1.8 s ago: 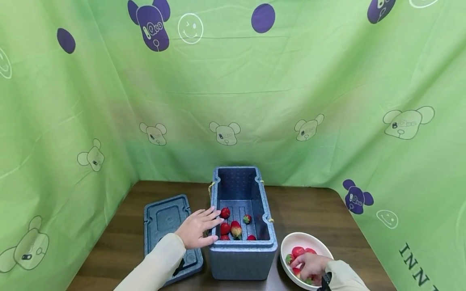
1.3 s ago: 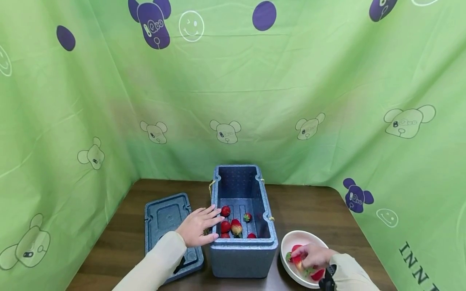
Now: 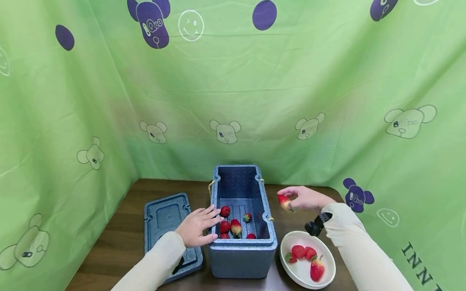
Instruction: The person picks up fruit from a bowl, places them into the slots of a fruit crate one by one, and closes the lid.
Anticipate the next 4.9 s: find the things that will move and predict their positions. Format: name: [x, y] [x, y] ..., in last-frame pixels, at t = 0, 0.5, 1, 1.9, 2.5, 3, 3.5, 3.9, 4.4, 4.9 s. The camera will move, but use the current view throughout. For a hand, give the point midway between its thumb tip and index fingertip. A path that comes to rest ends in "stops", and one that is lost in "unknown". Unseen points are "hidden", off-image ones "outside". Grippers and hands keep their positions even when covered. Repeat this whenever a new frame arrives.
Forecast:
red and yellow strawberry: [285, 202] [264, 194] [242, 197] [228, 211] [229, 215] [228, 215] [228, 215] [233, 234] stops
right hand: [294, 202] [273, 193] [252, 197] [238, 211] [239, 217] [238, 216] [237, 215] [239, 207] [266, 192] [300, 214]

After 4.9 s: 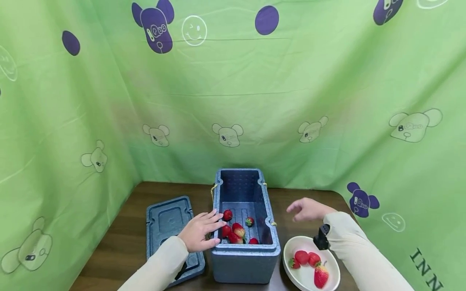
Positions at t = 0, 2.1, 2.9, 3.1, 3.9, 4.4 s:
round red fruit with stem: [301, 257] [299, 259] [300, 230] [301, 217] [278, 199] [257, 194]
right hand: [304, 218] [309, 268] [309, 236] [309, 222] [286, 201] [265, 197]

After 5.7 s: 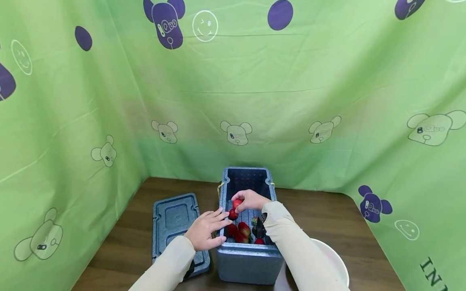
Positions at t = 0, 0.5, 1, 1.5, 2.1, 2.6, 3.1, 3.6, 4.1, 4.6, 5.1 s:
round red fruit with stem: [237, 205] [237, 211] [239, 212] [241, 230] stops
large pointed strawberry: [316, 286] [316, 286] [316, 286] [316, 286] [316, 286] [316, 286] [316, 286] [316, 286] [314, 287] [310, 283] [315, 259]
right hand: [246, 207] [249, 214] [249, 215] [249, 212] [270, 202] [314, 225] [324, 260] [323, 280] [328, 290] [326, 284] [329, 260]

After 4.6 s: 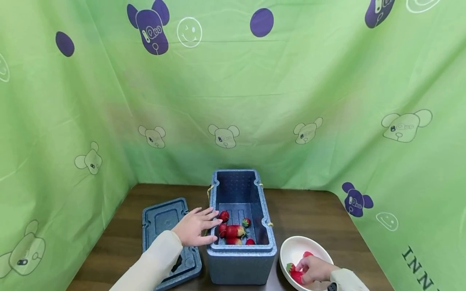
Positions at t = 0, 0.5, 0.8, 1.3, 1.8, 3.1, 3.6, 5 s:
large pointed strawberry: [299, 277] [303, 254] [300, 232] [289, 212] [272, 200] [231, 204] [226, 215] [226, 217]
right hand: [314, 278] [317, 255] [314, 234] [302, 214] [284, 200] [245, 205] [240, 215] [239, 218]

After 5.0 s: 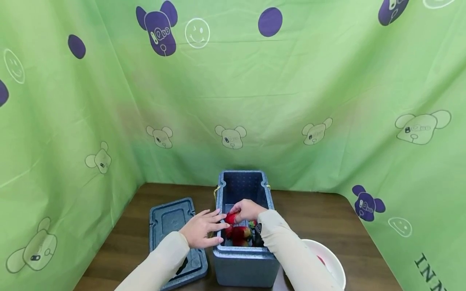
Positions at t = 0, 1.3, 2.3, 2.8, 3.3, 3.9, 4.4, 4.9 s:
large pointed strawberry: [232, 218] [244, 227] stops
small strawberry with green leaves: [300, 274] [300, 274] [300, 274] [300, 274] [300, 272] [301, 217] [260, 198] [246, 198]
right hand: [245, 219] [299, 209] [320, 268] [315, 278] [312, 280] [311, 221] [272, 202] [258, 202]

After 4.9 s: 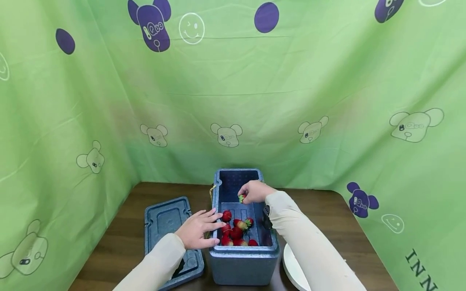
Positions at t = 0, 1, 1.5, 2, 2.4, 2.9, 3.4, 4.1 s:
small strawberry with green leaves: [242, 197] [229, 212] [230, 218] [230, 220] [230, 238] stops
right hand: [255, 201] [241, 214] [241, 222] [241, 220] [243, 213] [264, 202] [304, 213] [321, 228]

